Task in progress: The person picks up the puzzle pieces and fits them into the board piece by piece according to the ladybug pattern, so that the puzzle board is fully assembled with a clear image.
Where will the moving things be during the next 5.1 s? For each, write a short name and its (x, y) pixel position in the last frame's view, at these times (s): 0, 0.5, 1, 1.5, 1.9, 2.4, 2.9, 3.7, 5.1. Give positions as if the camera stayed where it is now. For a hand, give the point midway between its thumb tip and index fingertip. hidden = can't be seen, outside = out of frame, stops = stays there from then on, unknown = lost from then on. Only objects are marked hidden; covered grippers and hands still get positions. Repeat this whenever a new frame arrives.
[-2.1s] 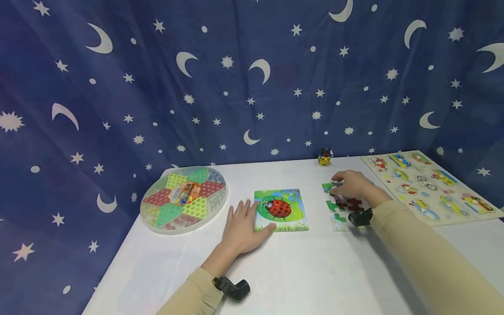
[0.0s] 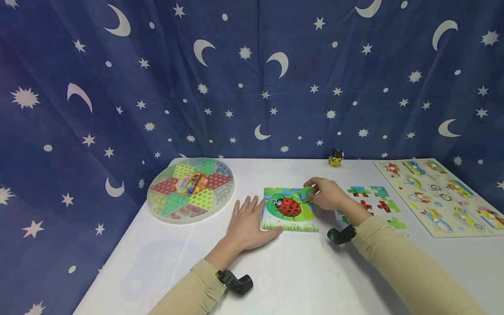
green corner jigsaw piece: (306, 193) (299, 192) (293, 194) (286, 194) (280, 194) (275, 193) stops
right hand: (305, 192) (300, 191) (293, 192) (287, 194) (282, 193) (280, 195) (280, 195) (277, 195) (307, 190)

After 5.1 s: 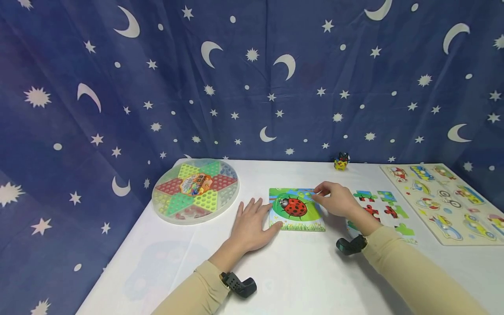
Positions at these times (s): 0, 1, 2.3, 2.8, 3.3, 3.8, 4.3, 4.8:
right hand: (312, 194) (331, 192) (358, 195) (362, 195) (366, 197) (366, 198) (366, 197) (363, 193)

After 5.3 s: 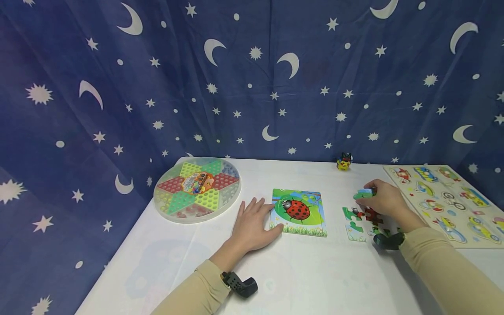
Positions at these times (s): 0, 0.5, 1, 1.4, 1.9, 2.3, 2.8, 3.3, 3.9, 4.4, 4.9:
blue and green edge jigsaw piece: (363, 193) (362, 193) (361, 193) (361, 193) (350, 192) (338, 194) (326, 196) (321, 198) (317, 195) (310, 195) (303, 195)
right hand: (362, 195) (358, 193) (358, 193) (359, 192) (348, 192) (334, 194) (324, 197) (319, 198) (317, 193) (311, 195) (305, 196)

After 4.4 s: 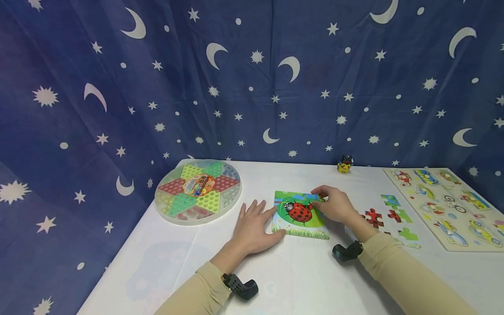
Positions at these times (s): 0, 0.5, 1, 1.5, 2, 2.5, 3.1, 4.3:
blue and green edge jigsaw piece: (311, 198) (304, 198) (301, 198) stops
right hand: (312, 198) (306, 198) (301, 198) (301, 198) (301, 198) (301, 197) (311, 194) (348, 198)

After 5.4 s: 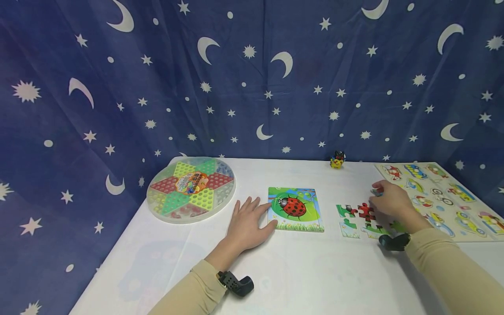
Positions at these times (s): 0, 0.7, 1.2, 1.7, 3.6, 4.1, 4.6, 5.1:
blue and green corner jigsaw piece: (377, 192) (377, 192) (379, 192) (379, 192) (347, 189) (341, 189) (332, 192) (327, 194)
right hand: (373, 193) (386, 190) (385, 198) (383, 200) (344, 189) (339, 189) (329, 193) (325, 195)

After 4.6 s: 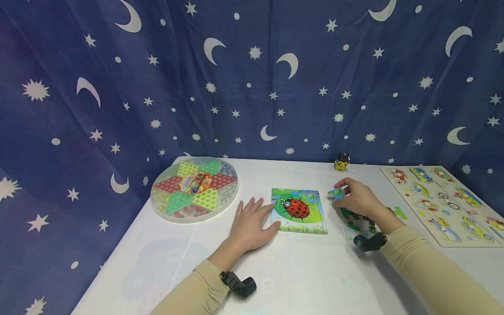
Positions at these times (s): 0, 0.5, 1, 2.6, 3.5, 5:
blue and green corner jigsaw piece: (336, 194) (332, 196) (327, 197) (318, 197) (314, 197) (310, 196)
right hand: (333, 196) (329, 197) (324, 198) (317, 199) (312, 199) (307, 197)

